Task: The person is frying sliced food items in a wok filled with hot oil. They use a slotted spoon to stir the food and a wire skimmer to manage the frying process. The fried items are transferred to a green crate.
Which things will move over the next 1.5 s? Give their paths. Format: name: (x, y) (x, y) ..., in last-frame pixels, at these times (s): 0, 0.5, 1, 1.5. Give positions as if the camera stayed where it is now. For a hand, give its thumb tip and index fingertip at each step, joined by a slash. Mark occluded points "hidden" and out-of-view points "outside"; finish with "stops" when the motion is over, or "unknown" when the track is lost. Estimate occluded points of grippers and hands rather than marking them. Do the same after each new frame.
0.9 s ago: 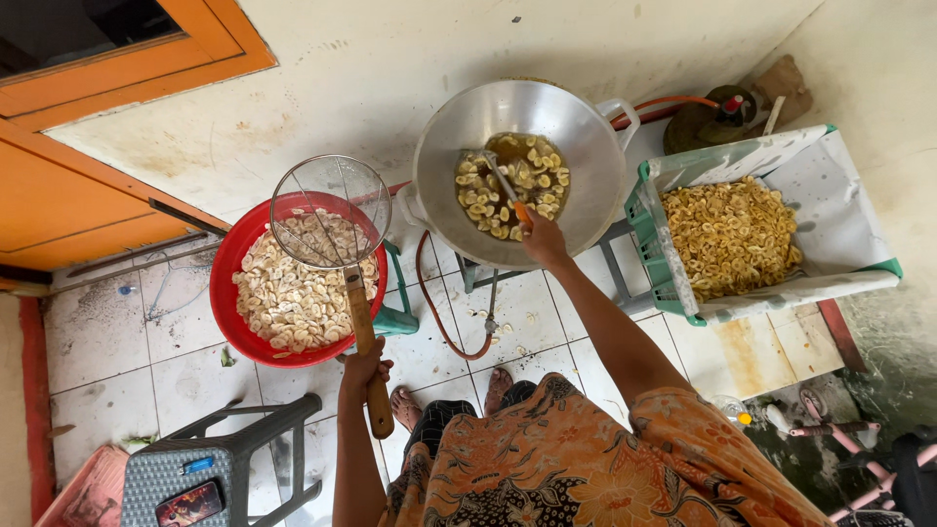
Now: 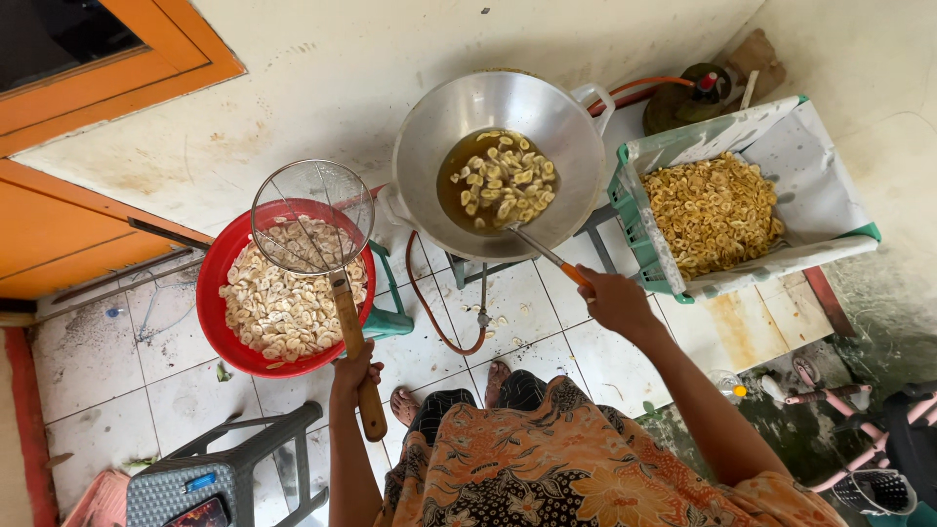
right hand: (583, 287)/(577, 268) (549, 258)/(550, 238) (557, 213)/(556, 188) (593, 255)/(594, 236)

